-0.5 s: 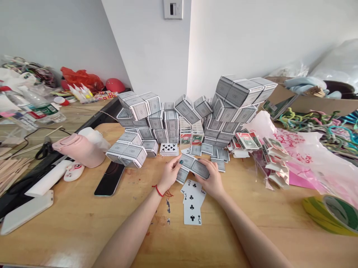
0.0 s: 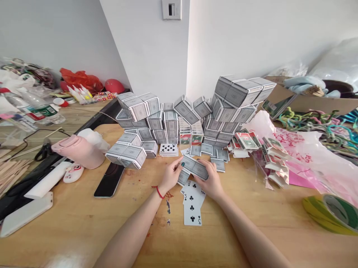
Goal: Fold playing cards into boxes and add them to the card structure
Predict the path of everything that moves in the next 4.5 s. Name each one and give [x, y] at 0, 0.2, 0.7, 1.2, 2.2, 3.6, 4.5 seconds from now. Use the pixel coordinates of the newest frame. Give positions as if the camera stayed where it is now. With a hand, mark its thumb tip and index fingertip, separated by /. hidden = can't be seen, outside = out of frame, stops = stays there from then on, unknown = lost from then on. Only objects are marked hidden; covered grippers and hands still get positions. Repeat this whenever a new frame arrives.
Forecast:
interlocked folded card piece: [194, 167] [194, 167] [194, 168] [193, 168] [192, 165] [186, 158] [187, 159]
folded grey-backed card: [219, 165] [219, 165] [219, 165] [219, 165] [217, 162] [201, 176] [201, 176]
left hand: [183, 165]/[184, 156] [184, 166]/[185, 157] [185, 167]/[186, 158] [186, 168]/[189, 160] [183, 165]/[182, 157] [177, 162]/[175, 153] [178, 163]/[174, 153]
right hand: [197, 175]/[198, 162] [195, 176]/[198, 161] [197, 178]/[198, 160] [196, 179]/[196, 160] [214, 163]/[227, 156] [212, 163]/[211, 162] [218, 161]/[225, 153]

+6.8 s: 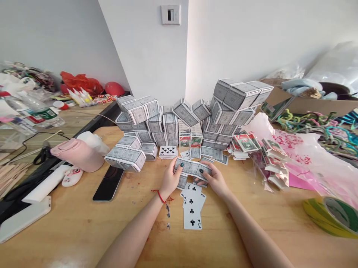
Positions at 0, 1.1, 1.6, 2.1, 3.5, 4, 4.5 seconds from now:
interlocked folded card piece: [188, 167] [188, 168] [189, 168] [189, 170] [189, 176] [189, 173] [185, 160]
folded grey-backed card: [203, 172] [202, 173] [200, 173] [198, 174] [197, 177] [198, 174] hidden
left hand: [181, 166]/[179, 156] [182, 167]/[181, 158] [183, 167]/[183, 159] [184, 169]/[184, 159] [182, 168]/[185, 169] [182, 167]/[183, 165] [179, 165]/[178, 159]
right hand: [203, 172]/[200, 163] [201, 172]/[199, 165] [200, 172]/[198, 166] [199, 172]/[197, 166] [195, 174]/[194, 170] [197, 172]/[199, 164] [192, 179]/[193, 182]

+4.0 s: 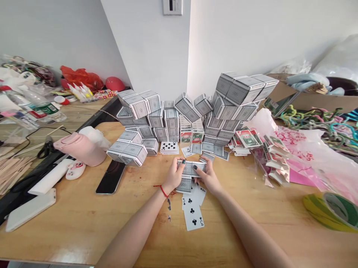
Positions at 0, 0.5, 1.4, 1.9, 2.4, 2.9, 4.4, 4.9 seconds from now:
interlocked folded card piece: [190, 168] [186, 155] [184, 161] [182, 160] [176, 156] [173, 156] [173, 156] [171, 153]
folded grey-backed card: [184, 185] [187, 172] [196, 169] [195, 167] [190, 160] [189, 160] [188, 160] [185, 155]
three of clubs card: [193, 213] [193, 213] [193, 213] [193, 213] [192, 216] [187, 193] [192, 187] [202, 165]
two of clubs card: [190, 194] [190, 194] [190, 194] [190, 194] [186, 189] hidden hidden [190, 183]
left hand: [183, 163]/[184, 161] [180, 160]/[179, 154] [183, 162]/[181, 167] [181, 160]/[180, 162] [176, 157]/[176, 156] [173, 156]/[174, 157] [172, 156]/[174, 157] [176, 158]/[173, 154]
right hand: [197, 167]/[200, 159] [192, 174]/[193, 177] [195, 170]/[196, 163] [192, 172]/[201, 159] [189, 215]/[184, 182] [188, 189]/[191, 177] [190, 185]/[197, 179] [208, 162]/[206, 163]

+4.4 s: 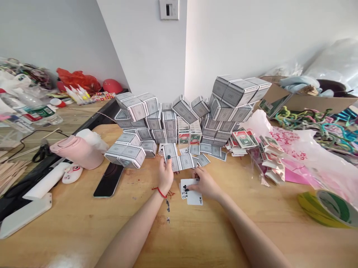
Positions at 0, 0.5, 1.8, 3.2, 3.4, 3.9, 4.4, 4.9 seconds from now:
interlocked folded card piece: [172, 157] [169, 155] [175, 155] [175, 156] [175, 157] [177, 157] stops
three of clubs card: [190, 188] [201, 166] [202, 169] [201, 168] [201, 168] [201, 169] [195, 170] [195, 170]
left hand: [171, 158]/[172, 158] [174, 159]/[171, 155] [179, 163]/[177, 157] [181, 165]/[177, 158] [181, 165]/[178, 157] [183, 166]/[179, 158] [185, 168]/[180, 157] [186, 169]/[181, 158]
right hand: [188, 187]/[195, 180] [205, 163]/[204, 164] [203, 165]/[202, 163] [202, 166]/[205, 169] [203, 165]/[206, 168] [202, 165]/[205, 169] [199, 166]/[202, 170] [199, 167]/[201, 170]

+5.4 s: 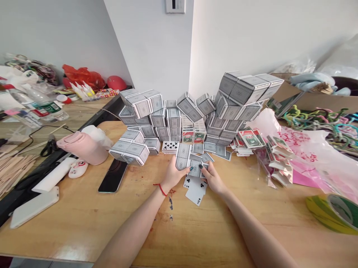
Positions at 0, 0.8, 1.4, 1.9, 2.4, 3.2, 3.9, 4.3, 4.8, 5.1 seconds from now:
interlocked folded card piece: [183, 157] [183, 157] [184, 157] [184, 157] [181, 157] [188, 164] stops
left hand: [190, 168]/[185, 157] [189, 167]/[185, 156] [189, 167]/[185, 156] [190, 167]/[185, 156] [186, 165]/[185, 157] [186, 164]/[184, 157] [189, 166]/[185, 161] [190, 166]/[185, 160] [189, 165]/[184, 159] [187, 165]/[186, 169]
right hand: [201, 166]/[203, 169] [201, 166]/[202, 168] [201, 167]/[203, 170] [201, 167]/[205, 170] [203, 165]/[202, 168] [203, 165]/[202, 165] [202, 165]/[204, 177] [202, 166]/[204, 177] [203, 165]/[203, 173] [204, 163]/[204, 169]

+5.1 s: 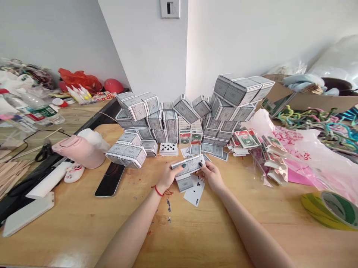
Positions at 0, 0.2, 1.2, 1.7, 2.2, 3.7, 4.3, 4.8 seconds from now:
interlocked folded card piece: [186, 167] [189, 175] [190, 169] [191, 170] [189, 166] [196, 164] [194, 164] [193, 166]
left hand: [184, 167]/[183, 170] [178, 164]/[187, 173] [179, 162]/[176, 159] [182, 163]/[179, 160] [180, 164]/[174, 160] [188, 167]/[189, 168] [185, 162]/[182, 173] [182, 164]/[183, 170]

